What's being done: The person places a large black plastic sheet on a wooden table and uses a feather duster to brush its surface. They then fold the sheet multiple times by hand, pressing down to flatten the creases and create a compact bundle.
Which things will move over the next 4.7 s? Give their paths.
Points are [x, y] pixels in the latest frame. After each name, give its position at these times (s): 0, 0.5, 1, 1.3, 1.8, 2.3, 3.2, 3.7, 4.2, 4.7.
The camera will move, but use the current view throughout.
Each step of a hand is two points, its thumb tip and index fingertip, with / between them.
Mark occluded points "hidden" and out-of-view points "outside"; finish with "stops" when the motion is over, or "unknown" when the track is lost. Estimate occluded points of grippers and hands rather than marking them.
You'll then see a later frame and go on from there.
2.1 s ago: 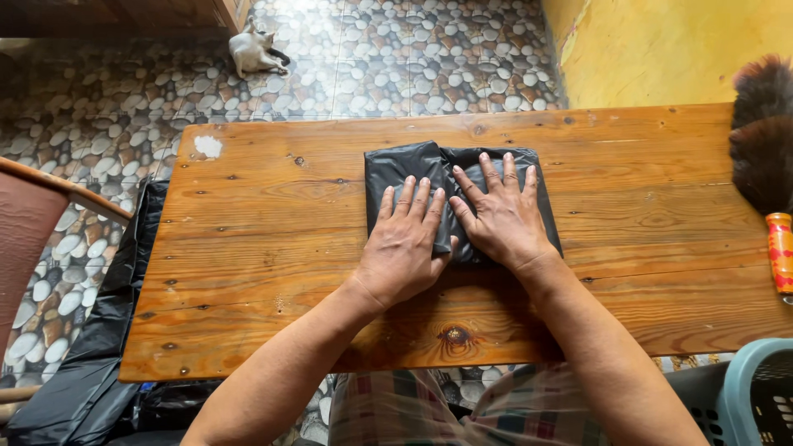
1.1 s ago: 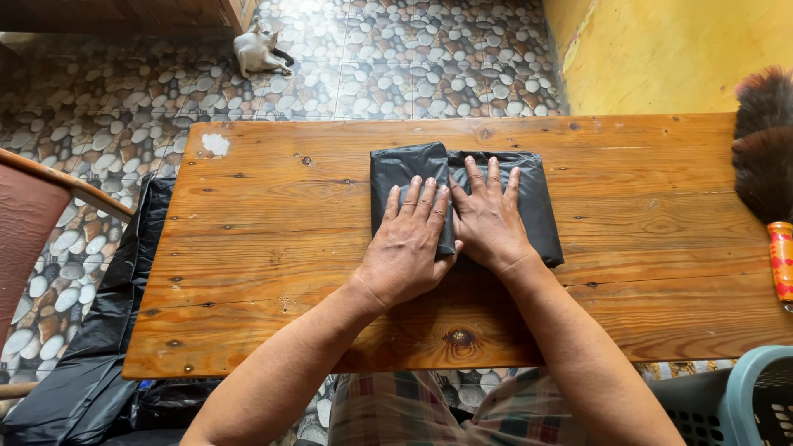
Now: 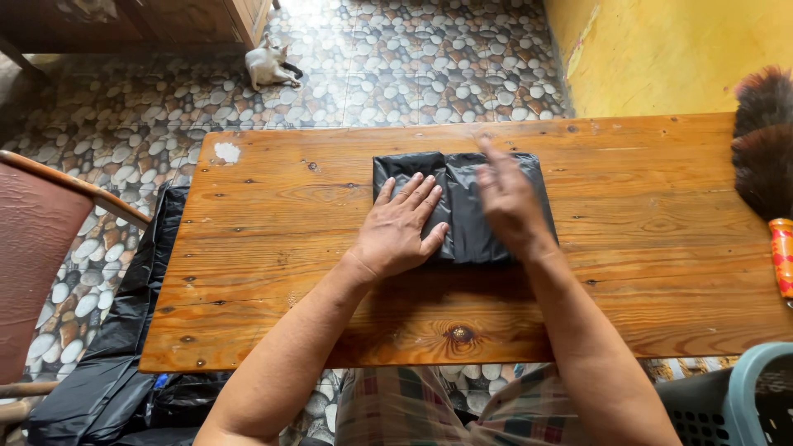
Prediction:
left hand: [448, 229]/[440, 190] [449, 229]/[439, 191] [449, 230]/[439, 192] [450, 231]/[440, 193] [451, 233]/[440, 195] [453, 232]/[441, 195] [437, 202]/[431, 172] [448, 207]/[441, 176] [455, 216]/[450, 187] [453, 219]/[448, 190]
right hand: [480, 171]/[483, 145] [550, 174]/[558, 160] [560, 212]/[546, 220] [554, 211]/[544, 214] [551, 209]/[558, 199] [486, 202]/[500, 173] [440, 237]/[440, 204] [447, 234]/[445, 202] [448, 235]/[449, 201] [537, 223]/[567, 207]

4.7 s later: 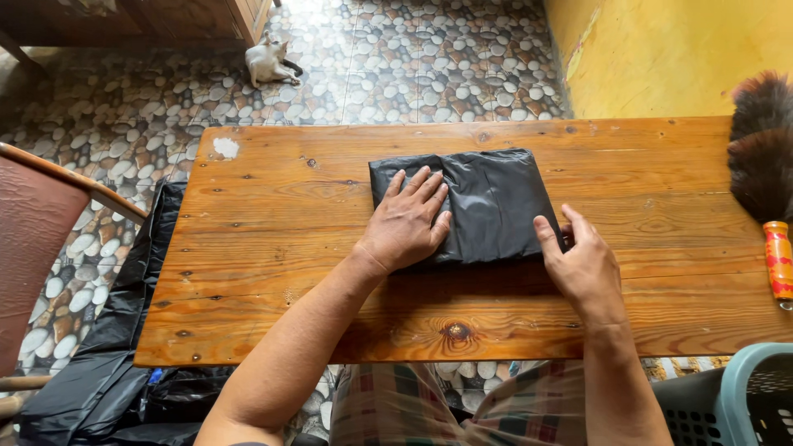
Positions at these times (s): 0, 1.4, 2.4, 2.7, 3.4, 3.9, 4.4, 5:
folded black plastic sheet: [463, 208] [453, 198] [410, 205] [408, 207] [451, 195] [458, 187] [462, 199] [462, 234]
left hand: [451, 217]/[446, 188] [450, 219]/[444, 193] [411, 172]/[385, 155] [400, 180]/[366, 186] [430, 181]/[416, 157] [433, 184]/[411, 191] [451, 204]/[416, 193] [463, 228]/[430, 210]
right hand: [534, 221]/[563, 206] [469, 250]/[487, 222] [440, 266]/[430, 212] [448, 265]/[433, 212] [467, 186]/[474, 185] [469, 196]/[481, 187] [488, 200]/[537, 159] [493, 210]/[521, 172]

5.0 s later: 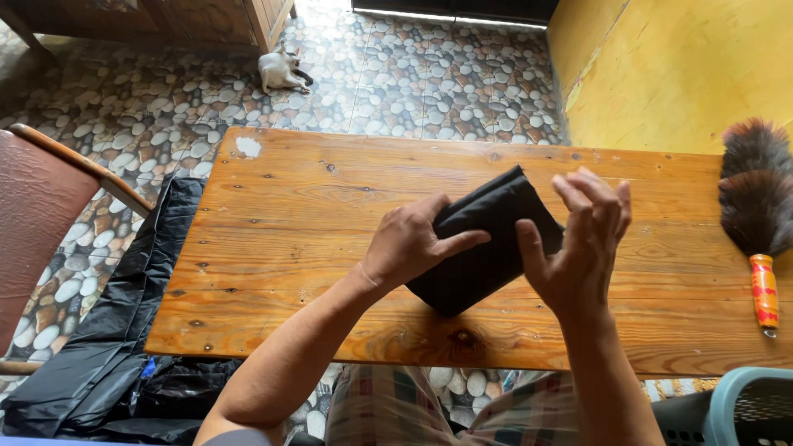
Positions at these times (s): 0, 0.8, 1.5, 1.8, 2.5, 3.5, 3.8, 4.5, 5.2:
folded black plastic sheet: [481, 244] [478, 241] [476, 238] [476, 236] [493, 221] [520, 192] [519, 190] [528, 188] [529, 188]
left hand: [483, 239]/[451, 221] [494, 192]/[472, 176] [486, 196]/[462, 200] [488, 195]/[466, 194] [480, 183]/[475, 183] [508, 216]/[496, 201] [505, 213]/[496, 200] [503, 209]/[490, 192] [499, 204]/[486, 197]
right hand: [515, 223]/[542, 190] [477, 178]/[487, 200] [476, 188]/[491, 204] [480, 183]/[498, 204] [508, 169]/[508, 160] [564, 161]/[548, 166] [565, 160]/[550, 166] [576, 157]/[562, 166] [572, 158]/[563, 162]

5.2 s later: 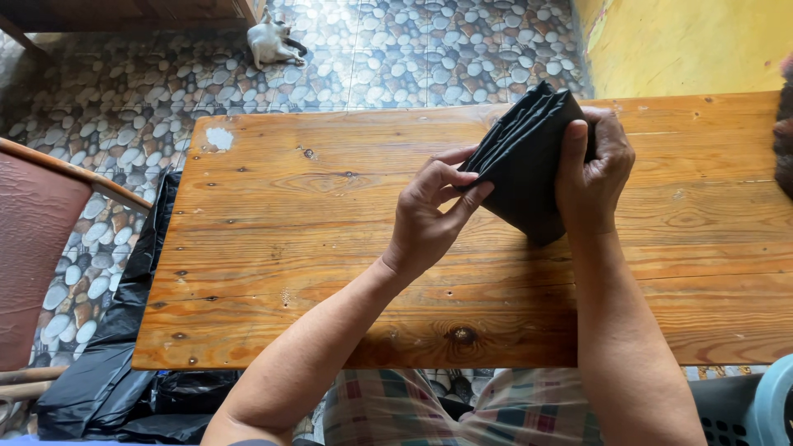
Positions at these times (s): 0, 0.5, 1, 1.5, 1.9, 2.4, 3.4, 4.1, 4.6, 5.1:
folded black plastic sheet: [525, 164] [499, 209] [486, 185] [478, 192] [470, 200] [468, 206] [461, 205] [474, 201] [486, 203] [501, 189]
left hand: [489, 187]/[474, 179] [467, 166]/[469, 153] [443, 150]/[439, 161] [435, 143]/[431, 160] [439, 148]/[432, 166] [478, 188]/[448, 150] [455, 170]/[438, 152] [439, 153]/[428, 155] [456, 165]/[446, 146] [467, 190]/[453, 147]
right hand: [578, 123]/[569, 126] [473, 173]/[484, 160] [530, 121]/[566, 100] [512, 130]/[540, 136] [455, 179]/[461, 143] [454, 177]/[455, 149] [457, 176]/[455, 154] [462, 173]/[471, 137] [473, 161]/[487, 131] [501, 149]/[519, 136]

